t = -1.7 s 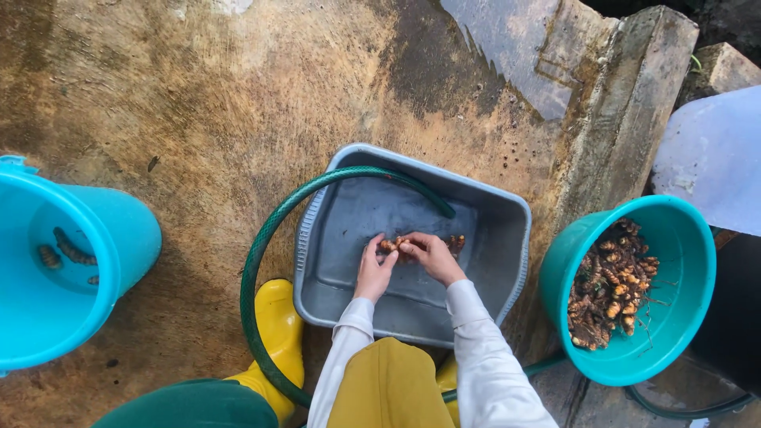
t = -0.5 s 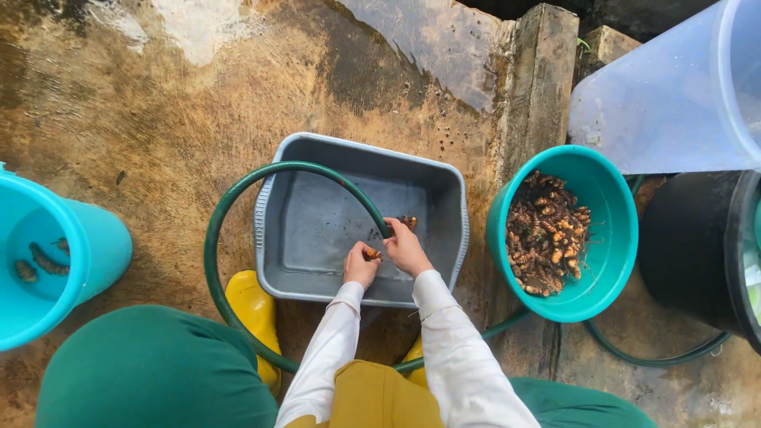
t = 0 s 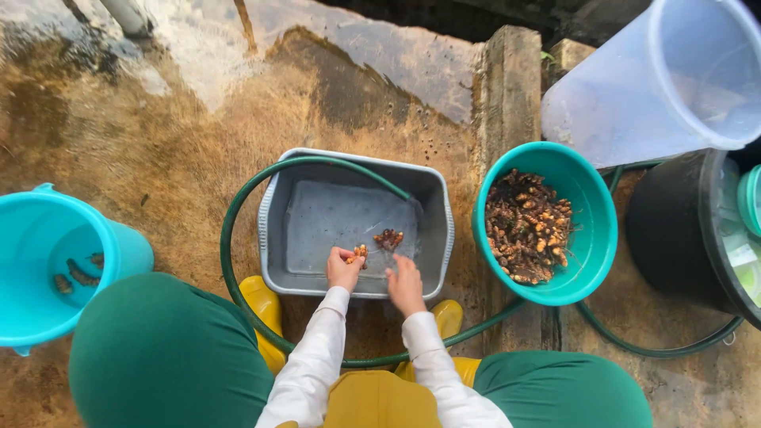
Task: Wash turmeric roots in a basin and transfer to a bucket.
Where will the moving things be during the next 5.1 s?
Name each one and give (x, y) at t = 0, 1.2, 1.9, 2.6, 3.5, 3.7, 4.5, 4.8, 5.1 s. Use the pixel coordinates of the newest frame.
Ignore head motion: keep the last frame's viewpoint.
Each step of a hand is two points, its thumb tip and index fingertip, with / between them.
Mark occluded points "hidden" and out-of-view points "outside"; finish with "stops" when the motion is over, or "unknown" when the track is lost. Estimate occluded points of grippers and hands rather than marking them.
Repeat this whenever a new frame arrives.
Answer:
green garden hose: (226, 256) (226, 256) (201, 226) (209, 328) (207, 294) (221, 310) (244, 303) (245, 302) (174, 290)
turquoise bucket: (62, 267) (62, 267) (62, 267) (62, 267) (62, 267) (62, 267) (152, 198) (200, 187) (212, 187)
knobby turmeric root piece: (358, 254) (389, 287) (392, 270) (397, 278) hidden hidden (272, 356) (276, 368) (249, 392)
left hand: (362, 257)/(350, 256) (321, 258)/(300, 233) (204, 240)/(194, 252) (219, 356)/(200, 358) (201, 276)/(210, 274) (189, 275)/(191, 268) (215, 240)/(210, 219) (234, 213)/(235, 204) (206, 204)/(202, 193)
right hand: (389, 270)/(394, 255) (394, 281)/(395, 278) (388, 271)/(397, 259) (389, 278)/(398, 272) (224, 378)/(236, 344) (220, 377)/(234, 352) (248, 385)/(255, 357) (254, 400)/(264, 366) outside/(239, 395)

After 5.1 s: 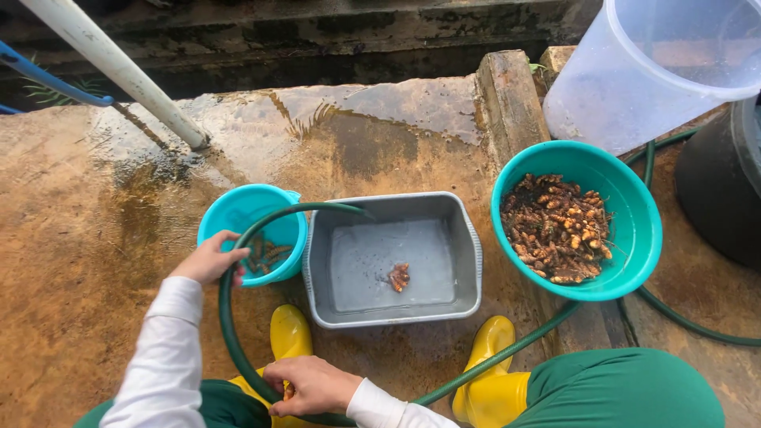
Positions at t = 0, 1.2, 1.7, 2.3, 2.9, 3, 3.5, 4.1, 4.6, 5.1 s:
green garden hose: (226, 309) (221, 286) (221, 286) (228, 236) (221, 241) (219, 245) (250, 243) (240, 254) (220, 276) (220, 276)
grey rectangular basin: (392, 260) (392, 262) (395, 249) (401, 222) (398, 221) (398, 221) (398, 221) (398, 221) (395, 227) (397, 220)
knobby turmeric root piece: (288, 389) hidden (387, 332) (399, 298) hidden hidden hidden hidden (405, 309) (392, 290)
left hand: (247, 246)/(247, 242) (279, 277)/(273, 234) (287, 275)/(293, 251) (246, 257)/(212, 230) (227, 269)/(212, 245) (227, 271)/(210, 246) (254, 268)/(239, 245) (252, 276)/(232, 259) (312, 259)/(293, 234) (311, 255)/(286, 230)
right hand: (273, 418)/(280, 393) (385, 325)/(407, 338) (396, 301)/(382, 320) (409, 268)/(397, 286) (459, 366)/(475, 374) (481, 360)/(490, 360) (576, 337)/(574, 342) (525, 299)/(545, 303) (402, 273)/(406, 288) (407, 268)/(406, 280)

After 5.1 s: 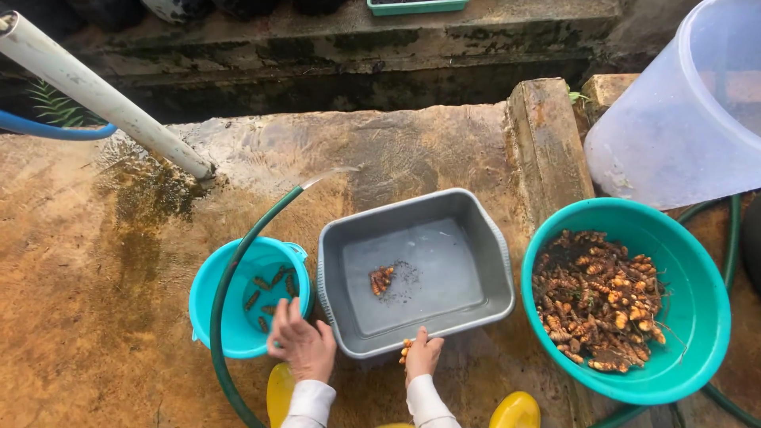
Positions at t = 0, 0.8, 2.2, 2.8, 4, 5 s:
green garden hose: (216, 327) (216, 327) (216, 327) (216, 327) (262, 290) (260, 364)
grey rectangular basin: (415, 272) (417, 250) (432, 250) (437, 277) (429, 275) (429, 275)
knobby turmeric root piece: (405, 351) (419, 355) hidden hidden (391, 407) hidden
left hand: (318, 322)/(291, 299) outside unknown
right hand: (423, 328)/(422, 340) (423, 324)/(429, 328) (390, 326)/(401, 319) (398, 352)/(403, 336) (375, 391)/(390, 404) (432, 399)/(435, 398)

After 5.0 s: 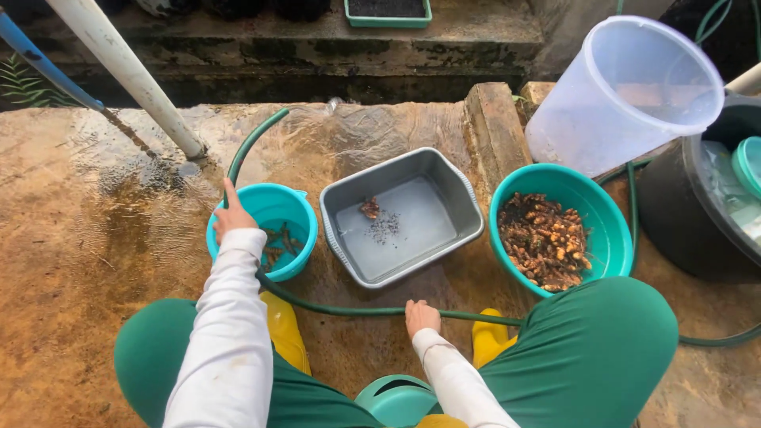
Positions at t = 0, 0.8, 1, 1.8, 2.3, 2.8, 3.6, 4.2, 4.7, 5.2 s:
green garden hose: (264, 282) (257, 299) (253, 315) (248, 256) (268, 231) (274, 217) (298, 214) (307, 196) (309, 182) (304, 159)
grey rectangular basin: (401, 218) (401, 218) (401, 218) (409, 222) (413, 200) (409, 175) stops
turquoise bucket: (264, 232) (264, 232) (264, 232) (264, 232) (264, 232) (264, 232) (332, 241) (329, 211) stops
knobby turmeric root piece: hidden hidden hidden (398, 285) (452, 244) (432, 251) (389, 267) (391, 197) (380, 186) (382, 189)
left hand: (238, 216)/(225, 178) (229, 202)/(210, 164) (240, 231)/(231, 199) (246, 281)/(231, 265) (261, 292)/(248, 274) (261, 292)/(252, 272) (277, 262)/(275, 255) (279, 263)/(286, 238) (289, 271)/(285, 225) (268, 233)/(277, 201)
right hand: (414, 309)/(416, 309) (317, 312)/(332, 305) (364, 239)/(372, 240) (410, 269)/(414, 276) (453, 231)/(462, 231) (378, 205)/(387, 206) (372, 243)/(379, 250) (397, 189)/(394, 186) (384, 178)/(384, 177) (385, 183)/(383, 179)

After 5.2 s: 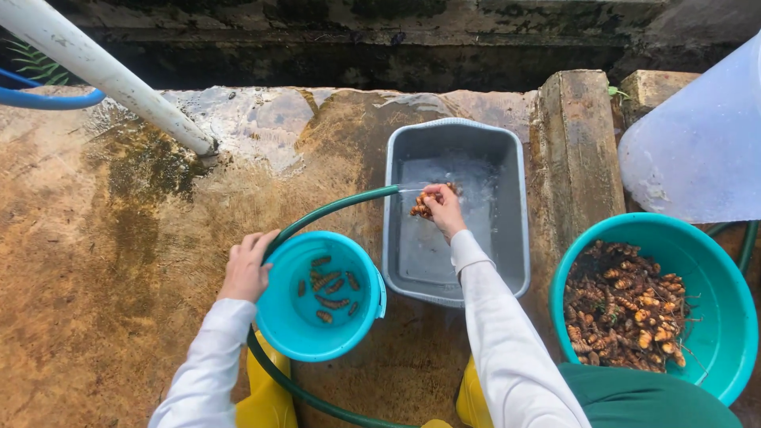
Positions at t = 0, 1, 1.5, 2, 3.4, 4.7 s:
green garden hose: (269, 250) (296, 269) stops
knobby turmeric root piece: (422, 204) (426, 247) (426, 226) stops
left hand: (264, 270)/(276, 230) (294, 282)/(289, 274) (297, 281)/(290, 274) (297, 282)/(288, 276) (300, 282)/(285, 280) (302, 275)/(287, 275)
right hand: (426, 197)/(424, 190) (428, 240)/(434, 238) (428, 225)/(434, 224) (424, 230)/(430, 226) (420, 222)/(422, 206) (426, 221)/(427, 216)

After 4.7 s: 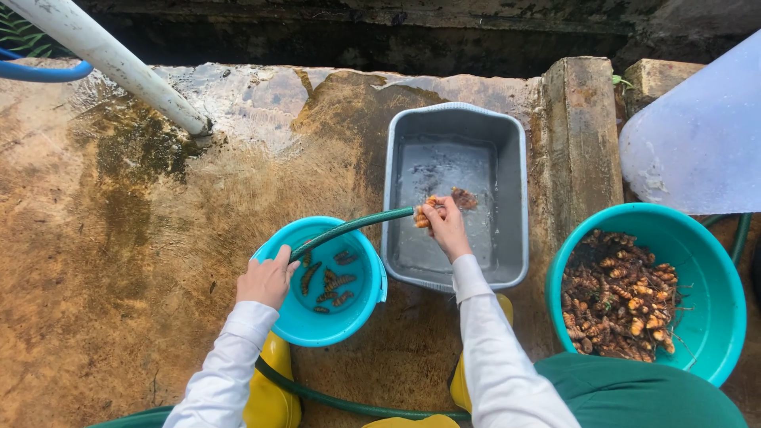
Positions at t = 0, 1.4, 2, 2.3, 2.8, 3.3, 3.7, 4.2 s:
green garden hose: (294, 257) (299, 253) (298, 236) (298, 234) (316, 249) (326, 221) (279, 255) (280, 325)
grey rectangular basin: (454, 197) (454, 197) (454, 197) (449, 204) (444, 228) (449, 238) stops
muddy turmeric root cluster: (464, 200) (448, 203) (446, 238) (446, 238) (446, 238) (455, 240) (453, 246) (454, 251)
left hand: (299, 264)/(283, 263) (303, 262)/(288, 262) (303, 247)/(291, 231) (293, 247)/(296, 222) (306, 258)/(313, 243) (335, 232)/(329, 209) (381, 232)/(373, 226) (395, 287)/(393, 287)
right hand: (426, 209)/(426, 204) (446, 225)/(450, 221) (437, 253)/(456, 226) (422, 275)/(429, 274) (426, 292)/(431, 284) (435, 262)/(443, 251) (437, 259)/(446, 256) (438, 268)/(442, 265)

